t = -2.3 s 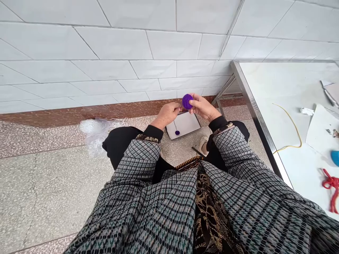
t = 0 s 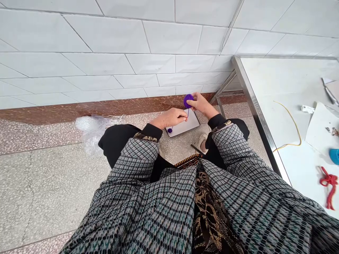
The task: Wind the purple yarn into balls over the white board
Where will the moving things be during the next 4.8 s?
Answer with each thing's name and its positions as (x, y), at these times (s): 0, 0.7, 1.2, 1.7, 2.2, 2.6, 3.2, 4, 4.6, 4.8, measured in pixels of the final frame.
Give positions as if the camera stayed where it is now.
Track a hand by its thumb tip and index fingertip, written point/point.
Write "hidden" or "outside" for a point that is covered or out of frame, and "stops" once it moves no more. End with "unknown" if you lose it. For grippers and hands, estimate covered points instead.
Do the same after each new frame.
large purple yarn ball: (189, 101) (187, 103) (187, 99) (187, 112) (188, 96) (186, 113) (187, 102) (186, 99) (185, 109) (190, 93)
left hand: (184, 119)/(185, 123) (184, 116)/(185, 120) (181, 111)/(182, 115) (178, 107)/(180, 111) (184, 116)/(185, 120) (178, 106)/(181, 110) (184, 114)/(186, 118) (183, 112)/(185, 115) (179, 105)/(180, 108) (184, 114)/(185, 117)
right hand: (186, 102)/(190, 97) (184, 104)/(188, 99) (184, 99)/(186, 96) (186, 114)/(185, 109) (184, 96)/(189, 92) (186, 116)/(183, 111) (186, 106)/(187, 99) (182, 99)/(187, 96) (181, 110)/(182, 105) (184, 91)/(190, 91)

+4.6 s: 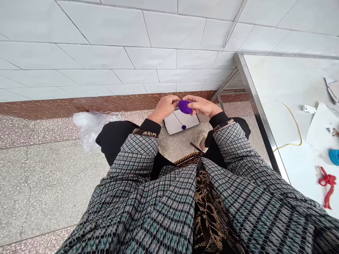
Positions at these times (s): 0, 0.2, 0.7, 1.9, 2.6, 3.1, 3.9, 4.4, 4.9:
large purple yarn ball: (185, 107) (190, 91) (186, 106) (187, 95) (184, 98) (185, 110) (184, 110) (184, 98) (181, 101)
left hand: (179, 102)/(180, 106) (184, 111)/(185, 115) (179, 101)/(180, 105) (182, 108)/(183, 112) (178, 102)/(180, 104) (178, 103)/(180, 106) (178, 102)/(180, 106) (179, 101)/(180, 105) (176, 115)/(179, 118)
right hand: (182, 108)/(182, 102) (185, 88)/(191, 89) (183, 108)/(181, 103) (183, 96)/(189, 91) (180, 101)/(184, 95) (183, 115)/(184, 107) (184, 114)/(183, 107) (180, 98)/(183, 95) (178, 102)/(184, 97)

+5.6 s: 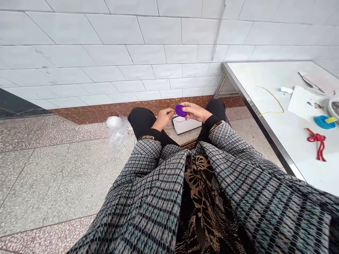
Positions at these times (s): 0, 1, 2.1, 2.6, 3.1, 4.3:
large purple yarn ball: (181, 110) (184, 107) (182, 126) (185, 113) (182, 116) (185, 125)
right hand: (177, 109)/(180, 107) (183, 108)/(185, 105) (181, 130)/(182, 124) (183, 114)/(187, 111) (180, 115)/(182, 112) (182, 127)/(184, 122)

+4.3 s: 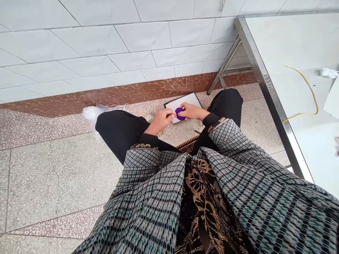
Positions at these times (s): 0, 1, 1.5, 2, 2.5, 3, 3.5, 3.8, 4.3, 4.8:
large purple yarn ball: (181, 114) (176, 115) (177, 105) (181, 101) (179, 116) (176, 103) (183, 96) (176, 102) (181, 97) (180, 112)
left hand: (175, 116)/(175, 119) (168, 107)/(170, 109) (179, 115)/(177, 118) (180, 118)/(181, 121) (171, 110)/(171, 112) (178, 113)/(178, 116) (165, 110)/(166, 112) (175, 118)/(181, 101) (181, 110)/(182, 112) (171, 109)/(172, 111)
right hand: (178, 116)/(180, 110) (170, 113)/(172, 111) (172, 102)/(176, 101) (178, 98)/(181, 99) (174, 115)/(175, 113) (175, 102)/(176, 100) (181, 94)/(183, 93) (174, 101)/(175, 98) (181, 96)/(182, 95) (178, 115)/(178, 109)

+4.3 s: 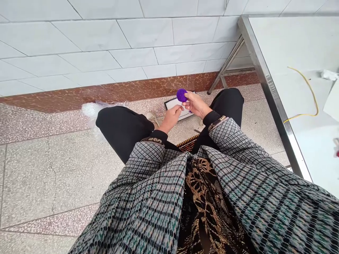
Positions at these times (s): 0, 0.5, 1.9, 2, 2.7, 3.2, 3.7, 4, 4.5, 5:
large purple yarn ball: (182, 95) (180, 111) (182, 101) (184, 102) (183, 99) (178, 110) (182, 112) (178, 103) (181, 114) (181, 106)
left hand: (181, 109)/(182, 111) (171, 108)/(172, 110) (182, 118)/(182, 121) (182, 119)/(182, 123) (183, 118)/(182, 121) (173, 109)/(173, 112) (178, 115)/(178, 117) (173, 109)/(173, 111) (174, 112)/(173, 114) (180, 117)/(178, 120)
right hand: (181, 95)/(182, 93) (178, 113)/(179, 108) (180, 102)/(183, 98) (181, 103)/(185, 98) (179, 98)/(184, 96) (174, 108)/(175, 106) (180, 114)/(181, 107) (175, 104)/(177, 101) (181, 116)/(179, 109) (178, 107)/(179, 102)

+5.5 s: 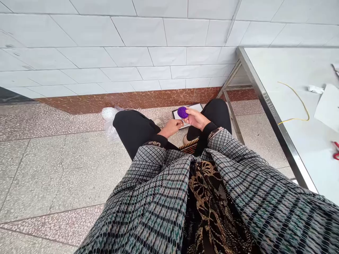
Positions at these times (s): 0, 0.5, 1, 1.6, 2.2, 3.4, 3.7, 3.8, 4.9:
large purple yarn ball: (183, 112) (183, 111) (187, 110) (188, 108) (182, 115) (183, 97) (181, 95) (180, 90) (183, 96)
left hand: (183, 125)/(181, 128) (184, 124)/(183, 127) (188, 122)/(189, 124) (186, 124)/(187, 128) (180, 119)/(178, 122) (182, 101)/(181, 105) (175, 96)/(177, 100) (178, 98)/(181, 101) (181, 107)/(182, 110)
right hand: (180, 111)/(183, 110) (181, 110)/(184, 109) (185, 109)/(188, 108) (186, 109)/(189, 104) (180, 117)/(179, 114) (182, 98)/(182, 92) (181, 96)/(177, 93) (179, 89)/(179, 87) (184, 98)/(182, 93)

